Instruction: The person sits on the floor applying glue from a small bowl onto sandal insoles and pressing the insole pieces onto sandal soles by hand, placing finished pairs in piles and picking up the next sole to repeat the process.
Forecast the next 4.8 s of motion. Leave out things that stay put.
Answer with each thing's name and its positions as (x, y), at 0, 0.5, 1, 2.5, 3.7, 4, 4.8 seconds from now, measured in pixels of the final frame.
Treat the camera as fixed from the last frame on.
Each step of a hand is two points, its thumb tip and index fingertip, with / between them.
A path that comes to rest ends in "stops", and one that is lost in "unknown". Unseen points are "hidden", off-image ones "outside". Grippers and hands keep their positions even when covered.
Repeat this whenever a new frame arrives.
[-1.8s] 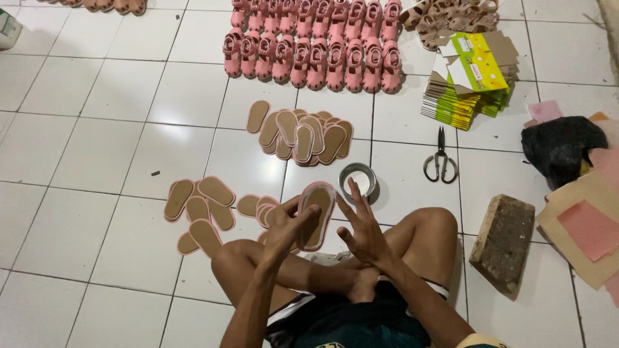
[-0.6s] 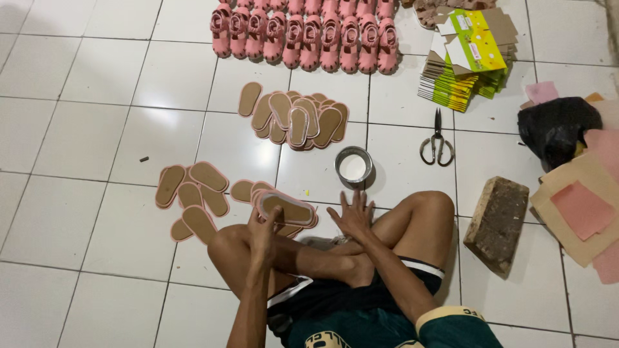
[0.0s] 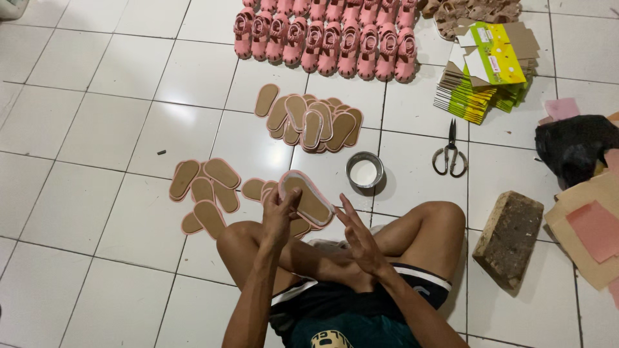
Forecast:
tan insole with pink rim: (307, 198) (323, 205) (300, 220) (305, 201) (290, 137) (292, 124) (292, 124)
left hand: (300, 183)/(300, 185) (322, 206)/(317, 192) (300, 215)/(296, 201) (298, 202)/(295, 194) (292, 138)/(287, 132) (288, 150)/(274, 146) (290, 224)/(286, 218)
right hand: (348, 229)/(333, 204) (357, 199)/(343, 180) (330, 199)/(366, 183) (347, 199)/(337, 173) (389, 228)/(375, 213) (376, 222)/(373, 205) (344, 180)/(363, 161)

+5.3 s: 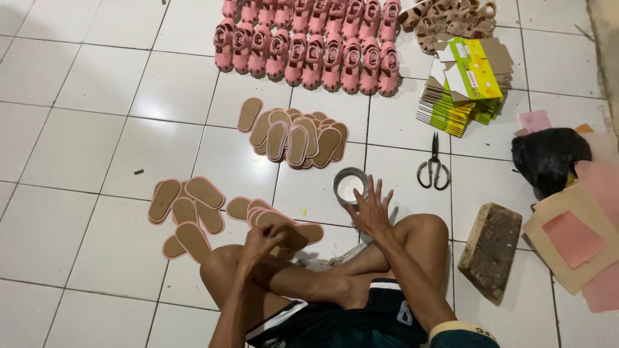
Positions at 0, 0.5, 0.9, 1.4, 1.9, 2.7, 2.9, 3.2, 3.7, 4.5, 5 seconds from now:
tan insole with pink rim: (280, 229) (301, 221) (310, 221) (309, 219) (303, 211) (293, 206) (291, 204) (305, 212) (305, 233) (305, 221) (300, 216)
left hand: (292, 228)/(285, 222) (303, 210)/(305, 213) (310, 218)/(312, 206) (309, 217)/(309, 204) (304, 208)/(302, 201) (289, 204)/(283, 198) (286, 205)/(274, 194) (301, 212)/(294, 203) (313, 231)/(313, 211) (307, 214)/(306, 203) (301, 208)/(300, 197)
right hand: (333, 197)/(347, 180) (356, 195)/(347, 183) (363, 223)/(329, 200) (351, 243)/(331, 208) (336, 264)/(317, 229) (332, 252)/(320, 218) (327, 259)/(317, 222) (321, 217)/(347, 179) (339, 223)/(327, 203) (333, 236)/(320, 216) (325, 243)/(313, 222)

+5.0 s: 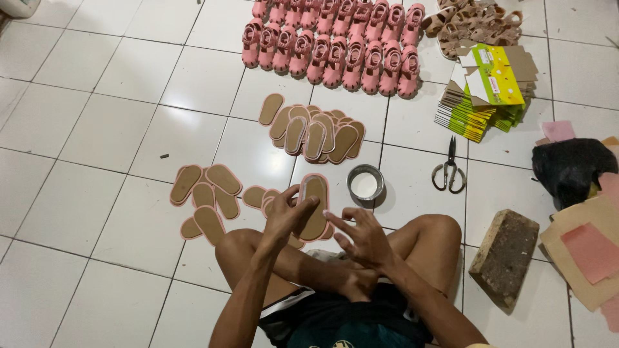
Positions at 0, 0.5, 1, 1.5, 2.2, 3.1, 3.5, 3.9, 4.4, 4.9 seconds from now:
tan insole with pink rim: (312, 207) (294, 226) (313, 208) (324, 204) (318, 197) (314, 200) (315, 218) (313, 213) (314, 208) (317, 203)
left hand: (315, 199)/(313, 189) (295, 227)/(296, 217) (310, 211)/(313, 210) (321, 206)/(325, 198) (319, 201)/(320, 193) (318, 201)/(312, 194) (325, 213)/(325, 200) (319, 203)/(319, 194) (315, 195)/(315, 187) (315, 190)/(312, 188)
right hand: (335, 235)/(325, 213) (340, 191)/(359, 176) (363, 192)/(362, 187) (361, 243)/(337, 216) (346, 246)/(332, 215) (334, 203)/(357, 174) (339, 214)/(340, 183) (346, 224)/(336, 202) (336, 235)/(327, 212) (334, 223)/(333, 199)

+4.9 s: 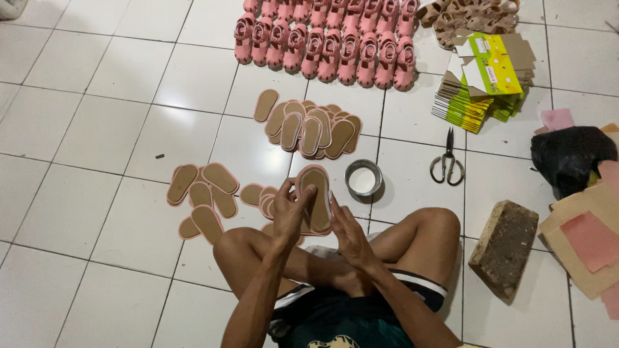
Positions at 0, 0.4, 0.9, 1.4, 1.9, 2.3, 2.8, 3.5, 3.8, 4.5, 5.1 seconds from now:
tan insole with pink rim: (314, 199) (296, 189) (296, 212) (312, 205) (320, 195) (316, 191) (306, 187) (317, 204) (294, 150) (270, 124) (270, 124)
tan insole with pink rim: (315, 225) (315, 225) (315, 225) (315, 225) (315, 225) (315, 225) (315, 225) (315, 225) (315, 225) (302, 224) (306, 212)
left hand: (312, 187)/(309, 184) (289, 175)/(285, 179) (292, 210)/(291, 204) (305, 208)/(306, 202) (318, 197)/(311, 194) (318, 191)/(313, 184) (308, 182)/(306, 177) (321, 204)/(312, 193) (296, 147)/(293, 140) (261, 187)/(271, 180) (319, 207)/(320, 202)
right hand: (332, 219)/(332, 195) (325, 233)/(319, 214) (341, 184)/(359, 171) (365, 198)/(356, 170) (360, 198)/(342, 179) (352, 213)/(340, 194) (348, 209)/(340, 187) (357, 208)/(338, 198) (363, 218)/(339, 215) (313, 231)/(315, 193) (344, 188)/(368, 167)

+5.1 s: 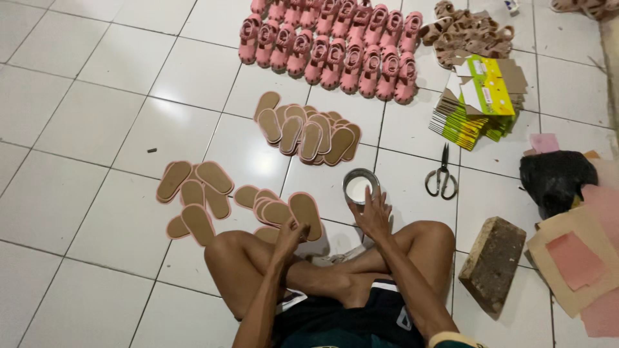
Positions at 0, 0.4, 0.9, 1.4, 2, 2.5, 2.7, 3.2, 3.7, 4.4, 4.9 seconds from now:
tan insole with pink rim: (305, 217) (304, 219) (327, 216) (328, 212) (329, 209) (321, 203) (316, 200) (317, 207) (319, 233) (325, 230) (306, 214)
left hand: (314, 213)/(315, 207) (310, 214)/(312, 207) (316, 219)/(323, 219) (318, 217)/(326, 212) (318, 214)/(325, 207) (319, 211)/(318, 201) (315, 207)/(311, 197) (319, 212)/(317, 204) (321, 225)/(323, 211) (323, 218)/(324, 209) (304, 210)/(298, 198)
right hand: (340, 195)/(364, 176) (342, 194)/(358, 181) (380, 218)/(349, 196) (367, 245)/(346, 213) (362, 237)/(339, 206) (357, 249)/(338, 217) (353, 248)/(336, 216) (338, 219)/(357, 191) (346, 219)/(345, 193) (348, 222)/(340, 201) (337, 224)/(338, 201)

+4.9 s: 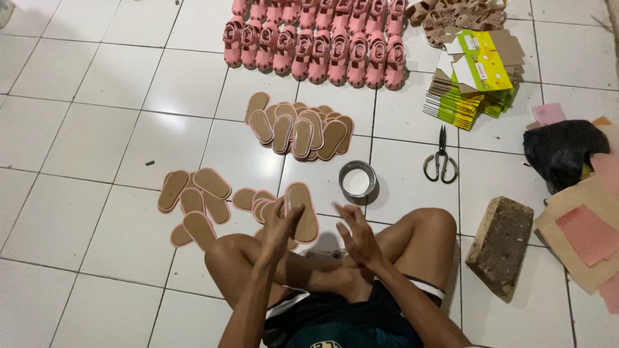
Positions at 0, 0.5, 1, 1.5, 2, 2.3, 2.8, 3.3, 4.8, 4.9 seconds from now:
tan insole with pink rim: (301, 213) (288, 228) (320, 218) (320, 215) (315, 204) (312, 204) (300, 205) (312, 222) (310, 218) (308, 214)
left hand: (302, 208)/(296, 196) (288, 230)/(291, 224) (314, 222)/(321, 219) (315, 219)/(322, 206) (312, 209)/(317, 201) (314, 210)/(311, 201) (306, 207)/(301, 201) (318, 224)/(309, 198) (314, 202)/(313, 196) (311, 197)/(310, 193)
right hand: (336, 219)/(335, 196) (337, 191)/(353, 175) (375, 210)/(343, 193) (364, 224)/(343, 195) (348, 247)/(328, 221) (351, 235)/(330, 210) (342, 240)/(331, 213) (328, 222)/(336, 183) (339, 229)/(329, 207) (334, 241)/(322, 221)

